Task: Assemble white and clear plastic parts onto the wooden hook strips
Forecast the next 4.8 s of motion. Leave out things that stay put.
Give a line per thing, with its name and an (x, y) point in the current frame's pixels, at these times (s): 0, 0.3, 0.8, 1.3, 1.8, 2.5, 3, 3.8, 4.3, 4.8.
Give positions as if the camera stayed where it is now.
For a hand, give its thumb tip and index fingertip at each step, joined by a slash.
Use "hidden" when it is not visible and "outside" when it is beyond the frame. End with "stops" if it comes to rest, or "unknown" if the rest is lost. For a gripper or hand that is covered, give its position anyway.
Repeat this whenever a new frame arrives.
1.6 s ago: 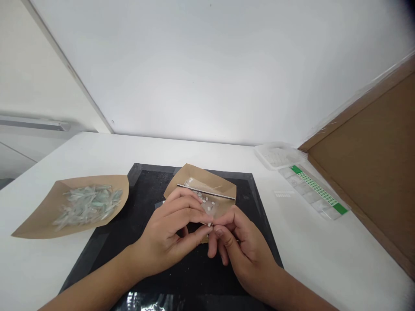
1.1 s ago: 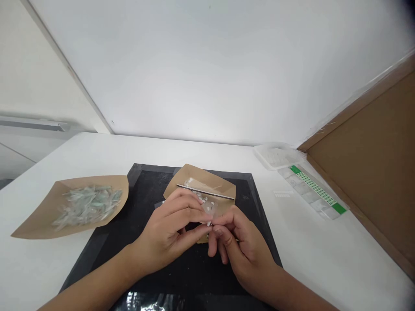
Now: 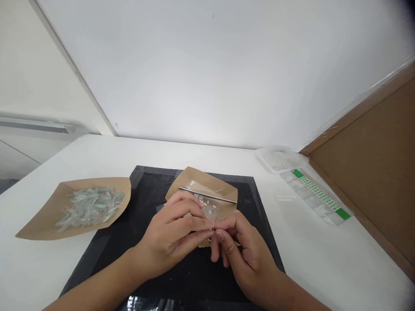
left hand: (210, 229)/(215, 228) (210, 230)/(217, 227) (211, 227)/(216, 224) (211, 231)/(219, 226) (207, 229)/(218, 228) (204, 231)/(210, 232) (203, 235)/(199, 242) (204, 236)/(197, 244) (209, 235)/(206, 242) (207, 237)/(213, 235)
right hand: (218, 232)/(216, 240) (221, 232)/(218, 240) (217, 232)/(215, 235) (221, 230)/(222, 242) (220, 231)/(219, 242) (217, 234)/(216, 246) (213, 238)/(211, 247) (212, 240)/(210, 250) (214, 234)/(214, 250) (216, 233)/(214, 248)

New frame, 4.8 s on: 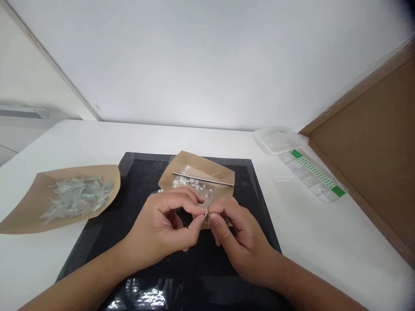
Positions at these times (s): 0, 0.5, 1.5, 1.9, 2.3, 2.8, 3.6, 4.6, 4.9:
left hand: (203, 221)/(209, 219) (201, 218)/(206, 222) (201, 222)/(195, 230) (202, 221)/(204, 221) (201, 219)/(206, 219) (204, 222)/(202, 224) (199, 215)/(207, 211) (205, 222)/(207, 224) (204, 221)/(206, 218)
right hand: (212, 217)/(210, 231) (211, 219)/(207, 226) (206, 222)/(204, 233) (209, 218)/(206, 230) (209, 219)/(206, 228) (209, 221)/(207, 231) (211, 212)/(205, 212) (205, 228)/(207, 228) (206, 226)/(207, 227)

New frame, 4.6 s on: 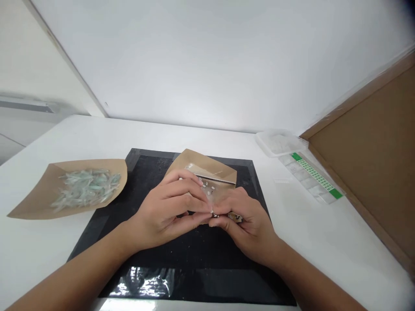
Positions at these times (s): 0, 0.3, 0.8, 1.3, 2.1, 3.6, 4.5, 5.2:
right hand: (210, 219)/(212, 219) (211, 216)/(212, 218) (217, 211)/(215, 220) (219, 218)/(217, 224) (217, 207)/(216, 217) (213, 208)/(212, 221) (212, 207)/(216, 231) (216, 207)/(216, 225)

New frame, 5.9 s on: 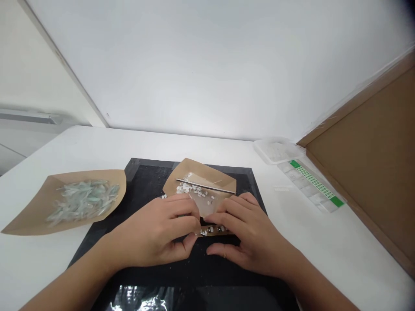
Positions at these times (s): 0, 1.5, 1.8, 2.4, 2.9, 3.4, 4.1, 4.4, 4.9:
small metal hook with white plastic pad: (205, 224) (220, 220) (220, 212) (214, 230) (213, 235) (215, 227) (216, 222) (213, 218) (212, 216)
left hand: (193, 229)/(194, 237) (198, 234)/(196, 236) (203, 237)/(202, 229) (205, 231)/(218, 230) (204, 234)/(212, 237) (204, 227)/(209, 228) (207, 226)/(218, 224) (207, 220)/(216, 222) (208, 218)/(215, 219)
right hand: (209, 251)/(209, 223) (222, 222)/(218, 223) (224, 214)/(215, 210) (216, 231)/(217, 206) (215, 232)/(216, 219) (215, 234)/(213, 225) (222, 222)/(216, 231) (219, 221)/(215, 229) (217, 217)/(214, 225)

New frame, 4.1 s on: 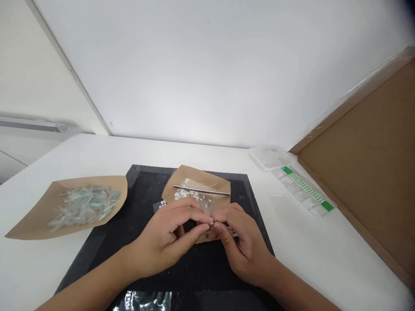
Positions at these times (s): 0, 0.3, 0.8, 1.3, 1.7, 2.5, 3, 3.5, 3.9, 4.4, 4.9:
small metal hook with white plastic pad: (211, 223) (209, 220) (208, 218) (206, 219) (205, 219) (203, 223) (205, 224) (208, 225) (209, 229) (206, 229) (208, 225)
left hand: (204, 226)/(213, 225) (203, 222)/(212, 223) (205, 219)/(211, 221) (201, 222)/(208, 224) (200, 221)/(211, 221) (198, 225)/(207, 230) (204, 224)/(208, 235) (208, 230)/(210, 231) (209, 228)/(207, 237) (208, 225)/(203, 235) (205, 220)/(200, 229)
right hand: (217, 223)/(212, 231) (214, 222)/(211, 231) (213, 219)/(210, 227) (211, 219)/(210, 225) (210, 218)/(209, 224) (208, 223)/(207, 230) (209, 221)/(207, 235) (212, 221)/(211, 234) (211, 227)/(210, 236) (210, 225)/(208, 234) (206, 227)/(202, 227)

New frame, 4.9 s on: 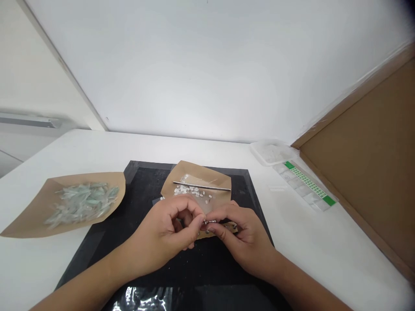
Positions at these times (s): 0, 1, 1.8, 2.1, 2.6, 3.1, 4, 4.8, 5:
small metal hook with white plastic pad: (209, 222) (211, 221) (219, 220) (216, 228) (209, 234) (209, 230) (218, 226) (221, 228) (219, 231)
wooden hook strip: (217, 231) (217, 231) (217, 231) (215, 230) (208, 232) (211, 230) (211, 228) (211, 231) (208, 234)
left hand: (206, 217)/(200, 227) (189, 197)/(188, 201) (177, 186)/(185, 182) (196, 221)/(202, 210) (202, 243)/(200, 226) (201, 234)/(200, 225) (198, 233)/(198, 226) (209, 239)/(213, 223) (208, 241)/(219, 232)
right hand: (207, 224)/(202, 224) (207, 221)/(208, 218) (212, 222)/(216, 224) (210, 230)/(214, 228) (205, 233)/(210, 230) (208, 231)/(212, 227) (218, 226)/(220, 227) (217, 232)/(218, 237) (214, 234)/(213, 243)

